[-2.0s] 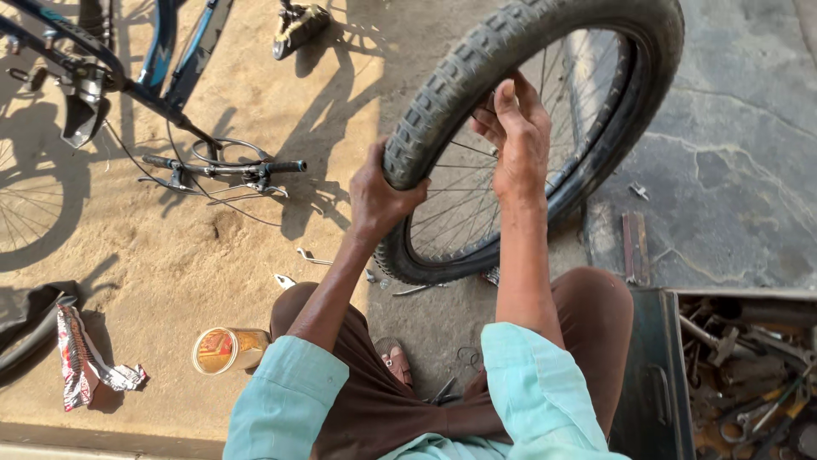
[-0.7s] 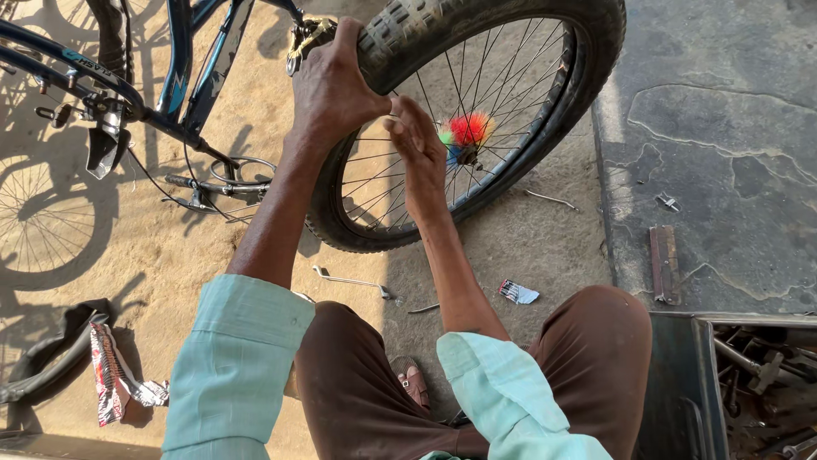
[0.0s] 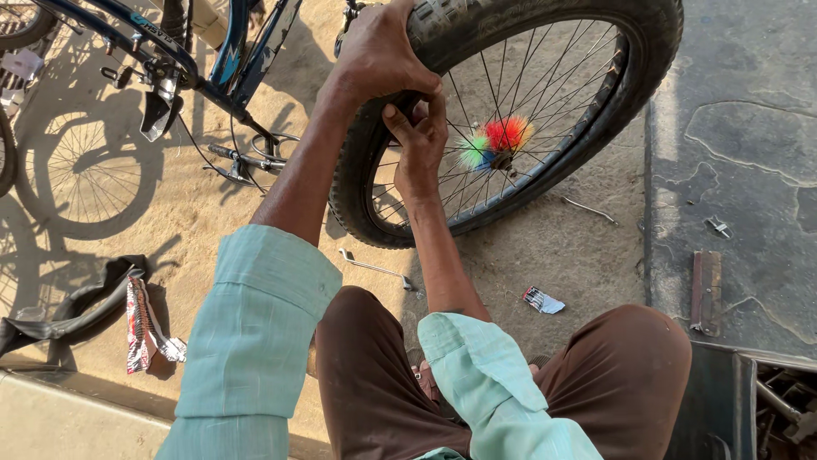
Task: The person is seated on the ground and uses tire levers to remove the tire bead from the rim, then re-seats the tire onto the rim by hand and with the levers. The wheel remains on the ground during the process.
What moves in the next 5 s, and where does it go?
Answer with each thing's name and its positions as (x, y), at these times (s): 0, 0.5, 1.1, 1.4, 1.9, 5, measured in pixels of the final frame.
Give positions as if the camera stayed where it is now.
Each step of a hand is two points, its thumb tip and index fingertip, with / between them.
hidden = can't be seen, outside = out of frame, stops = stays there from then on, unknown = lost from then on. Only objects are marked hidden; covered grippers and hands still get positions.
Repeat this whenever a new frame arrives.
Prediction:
bicycle wheel with black knobby tire: (500, 134) (492, 143) (486, 146) (473, 156) (475, 162) (484, 174)
left hand: (430, 78)/(416, 11) (404, 102)/(391, 48) (396, 118)/(375, 69) (388, 143)/(365, 92) (398, 159)/(377, 84) (357, 182)/(312, 141)
right hand: (383, 108)/(409, 80) (452, 85)/(458, 54) (421, 88)/(422, 70) (507, 95)/(509, 76) (532, 99)/(514, 78) (539, 165)/(531, 169)

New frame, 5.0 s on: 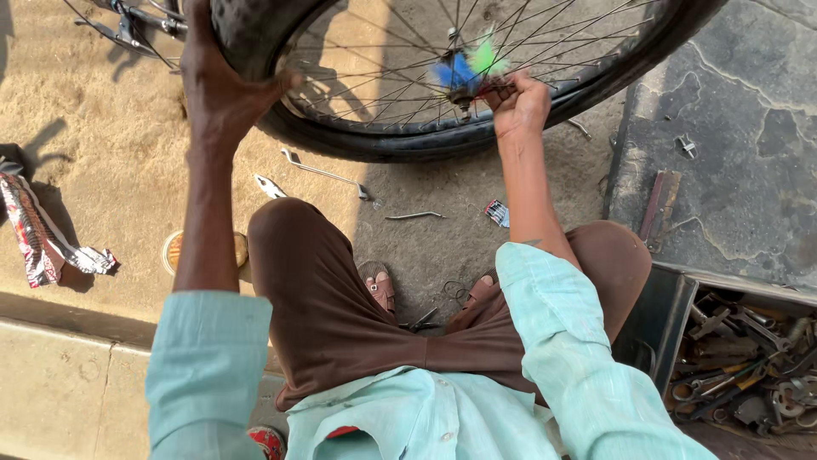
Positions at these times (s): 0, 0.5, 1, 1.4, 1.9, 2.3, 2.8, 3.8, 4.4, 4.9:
bicycle wheel with black knobby tire: (462, 66) (510, 68) (530, 55) (540, 51) (558, 41) (556, 23) (547, 23) (546, 36) (540, 43) (539, 43)
right hand: (523, 59)/(514, 64) (530, 67)/(523, 56) (374, 107)/(368, 84) (360, 80)/(352, 66) outside outside outside outside (427, 25)/outside (345, 21)/(371, 1)

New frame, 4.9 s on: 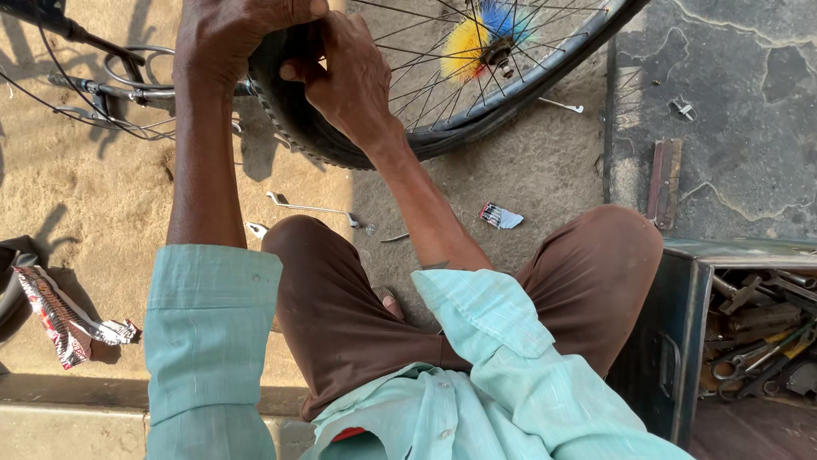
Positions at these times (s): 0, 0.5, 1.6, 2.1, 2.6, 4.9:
bicycle wheel with black knobby tire: (492, 46) (502, 38) (520, 37) (518, 34) (509, 34) hidden
left hand: (314, 13)/outside (335, 16)/outside (357, 16)/(334, 7) (360, 4)/outside outside unknown
right hand: (288, 68)/(311, 40) (456, 120)/(456, 107) (439, 158)/(434, 151) (421, 159)/(420, 154) (386, 155)/(376, 140) (408, 203)/(405, 207)

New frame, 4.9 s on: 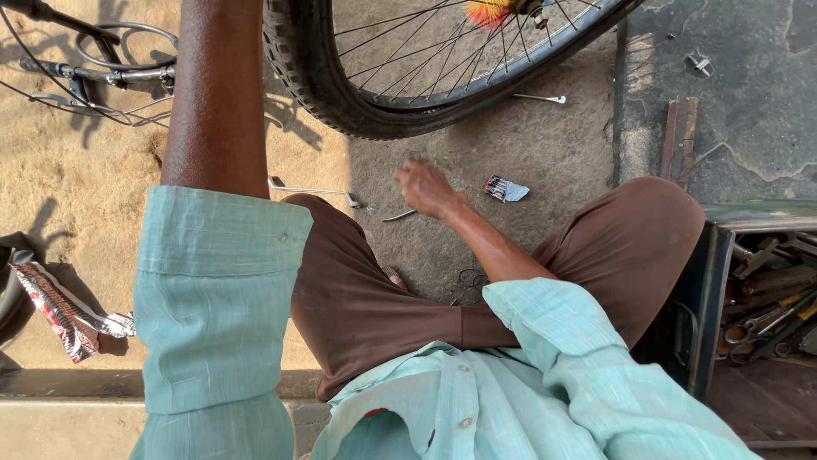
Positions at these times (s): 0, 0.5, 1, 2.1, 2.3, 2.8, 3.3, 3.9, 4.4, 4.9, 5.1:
bicycle wheel with black knobby tire: hidden hidden (487, 2) (498, 9) (498, 9) (501, 9) (504, 8) (507, 10) (515, 18) outside outside
curved flat metal tire lever: (403, 215) (419, 208) (356, 30) (251, 59) (249, 58) (350, 92) (346, 67) (264, 98) (291, 115) (400, 95) (389, 75)
right hand: (410, 180)/(406, 184) (424, 209)/(420, 205) (371, 64)/(347, 24) (233, 60)/(205, 67) (235, 68)/(213, 81) (353, 107)/(343, 70) (348, 75)/(330, 72) (249, 92)/(228, 97) (273, 114)/(264, 129) (370, 103)/(359, 101) (362, 76)/(349, 65)

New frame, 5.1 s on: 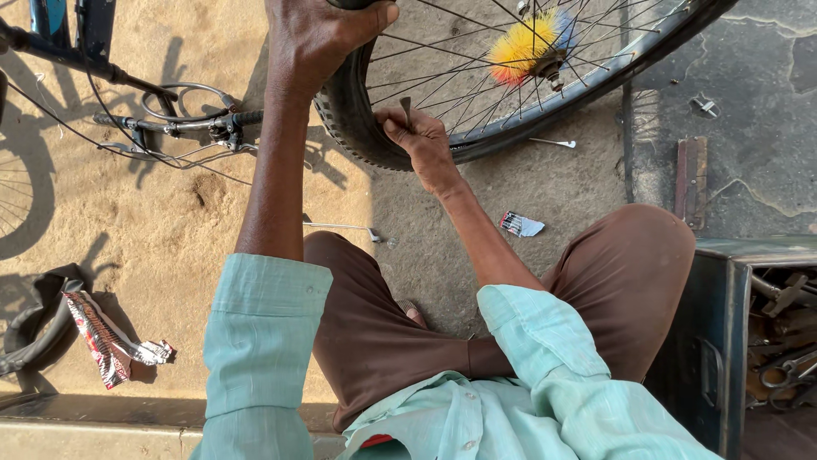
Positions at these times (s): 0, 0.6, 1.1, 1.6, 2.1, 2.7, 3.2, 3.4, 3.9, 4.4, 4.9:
bicycle wheel with black knobby tire: (536, 50) (536, 53) (549, 50) (540, 45) (547, 45) (555, 48) (558, 63) (555, 51) (556, 39) (559, 34) (560, 41)
curved flat metal tire lever: (408, 123) (391, 119) (416, 105) (433, 110) (410, 109) (356, 141) (359, 157) (357, 141) (432, 123) (418, 119) (374, 147)
left hand: (387, 15)/(370, 14) (389, 34)/outside (400, 44)/outside (362, 60)/(343, 31) (372, 48)/(356, 34) (384, 62)/(360, 27) (401, 82)/(366, 35) (396, 56)/(364, 25) (396, 29)/(372, 5) (401, 31)/(374, 0) (407, 41)/(374, 0)
right hand: (385, 123)/(374, 114) (386, 147)/(362, 135) (395, 127)/(385, 115) (413, 127)/(413, 115) (413, 121)/(401, 102) (344, 141)/(328, 146) (355, 159)/(338, 167) (354, 149)/(342, 161) (434, 139)/(420, 110) (414, 125)/(408, 123) (363, 148)/(349, 153)

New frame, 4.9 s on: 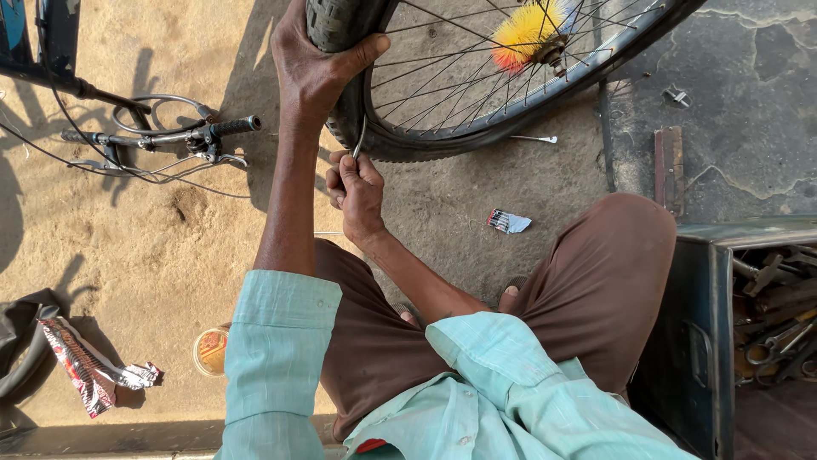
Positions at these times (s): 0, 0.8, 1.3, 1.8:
curved flat metal tire lever: (357, 151) (350, 104) (360, 118) (430, 210)
left hand: (387, 43)/(350, 3) (367, 23)/outside (358, 30)/(334, 4) unknown
right hand: (347, 153)/(332, 159) (337, 102)/(318, 110) (353, 122)/(349, 140) (424, 218)/(432, 216)

